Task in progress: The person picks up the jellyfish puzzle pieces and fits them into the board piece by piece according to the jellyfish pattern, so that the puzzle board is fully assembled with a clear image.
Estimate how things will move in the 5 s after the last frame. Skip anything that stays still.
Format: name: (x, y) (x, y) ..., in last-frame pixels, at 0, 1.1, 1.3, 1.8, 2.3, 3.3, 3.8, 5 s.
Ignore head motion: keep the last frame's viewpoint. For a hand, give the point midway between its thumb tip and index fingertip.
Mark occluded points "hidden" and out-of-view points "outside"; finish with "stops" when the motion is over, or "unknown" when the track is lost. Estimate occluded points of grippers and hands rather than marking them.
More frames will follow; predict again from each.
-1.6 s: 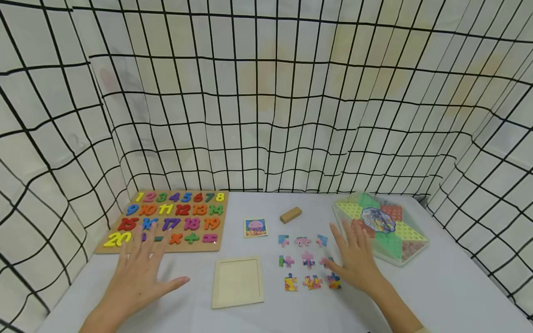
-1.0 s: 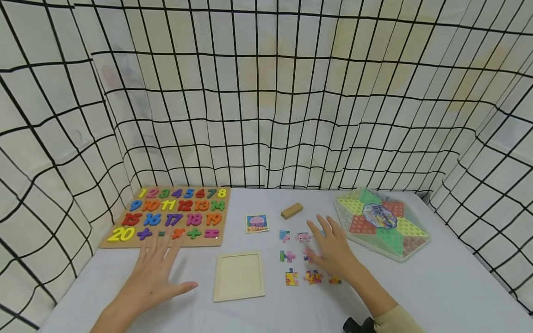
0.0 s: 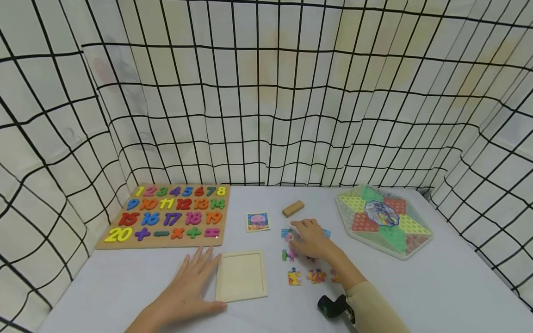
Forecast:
blue and pink corner puzzle piece: (286, 234) (286, 234) (286, 235) (285, 234) (282, 235) (254, 248) (240, 259) (231, 265)
right hand: (280, 231) (276, 233) (276, 233) (276, 231) (274, 229) (247, 242) (233, 252) (223, 258)

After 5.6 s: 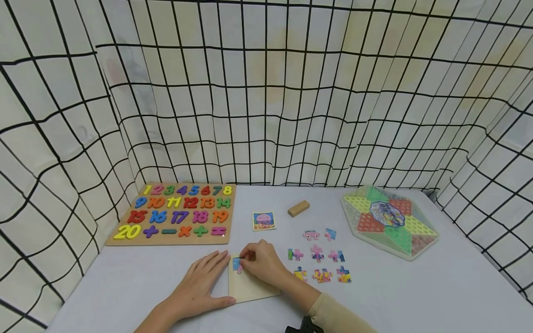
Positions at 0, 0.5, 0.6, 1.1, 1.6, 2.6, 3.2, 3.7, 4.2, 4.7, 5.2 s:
pink jellyfish face puzzle piece: (311, 235) (311, 235) (311, 235) (311, 235) (311, 235) (311, 235) (311, 235) (310, 236) (309, 235) (306, 234) (291, 237)
right hand: (231, 259) (229, 262) (229, 262) (232, 257) (253, 239) (296, 225) (300, 231) (301, 232) (300, 232) (296, 230) (281, 232)

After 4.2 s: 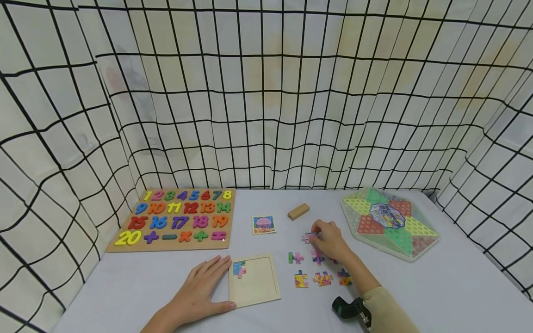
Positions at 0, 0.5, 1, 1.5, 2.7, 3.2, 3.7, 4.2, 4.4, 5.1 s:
pink jellyfish face puzzle piece: (309, 238) (306, 237) (290, 239) (270, 247) (246, 264) stops
right hand: (300, 234) (296, 233) (281, 234) (260, 242) (239, 257) (239, 260) (238, 265) stops

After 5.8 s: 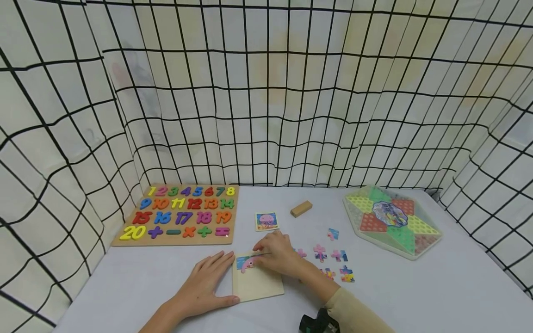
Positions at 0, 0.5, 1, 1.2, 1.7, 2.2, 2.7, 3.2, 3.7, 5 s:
blue and pink corner puzzle piece: (333, 234) (333, 234) (333, 234) (333, 234) (333, 234) (333, 234) (334, 233) (334, 231) (329, 233) (281, 242)
right hand: (243, 256) (264, 243) (284, 232) (294, 229) (313, 226) (321, 228) (322, 232) (322, 231) (318, 229) (272, 238)

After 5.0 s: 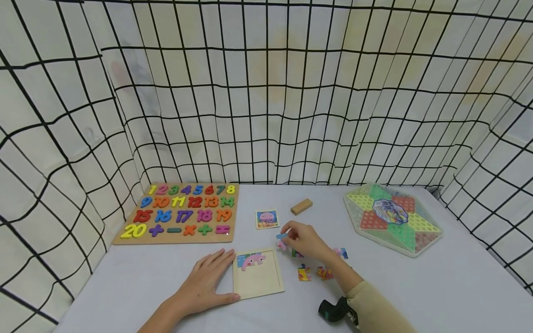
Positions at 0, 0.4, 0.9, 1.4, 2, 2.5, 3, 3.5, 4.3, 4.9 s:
blue and pink corner puzzle piece: (281, 240) (271, 248) (266, 254) stops
right hand: (272, 236) (261, 244) (255, 250) (257, 251) (255, 254) (255, 256) (255, 256) (255, 256) (270, 247) (286, 245)

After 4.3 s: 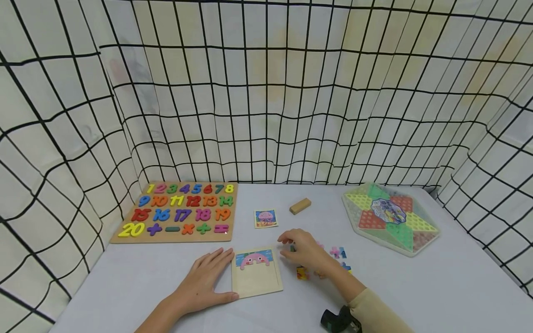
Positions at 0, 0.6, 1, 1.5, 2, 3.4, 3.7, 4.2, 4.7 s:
green and pink edge puzzle piece: (294, 249) (294, 249) (297, 251) (297, 251) (296, 251) (259, 258) (252, 262) (243, 267) (242, 272)
right hand: (269, 246) (284, 244) (286, 249) (287, 252) (285, 250) (249, 254) (242, 257) (235, 262) (233, 265)

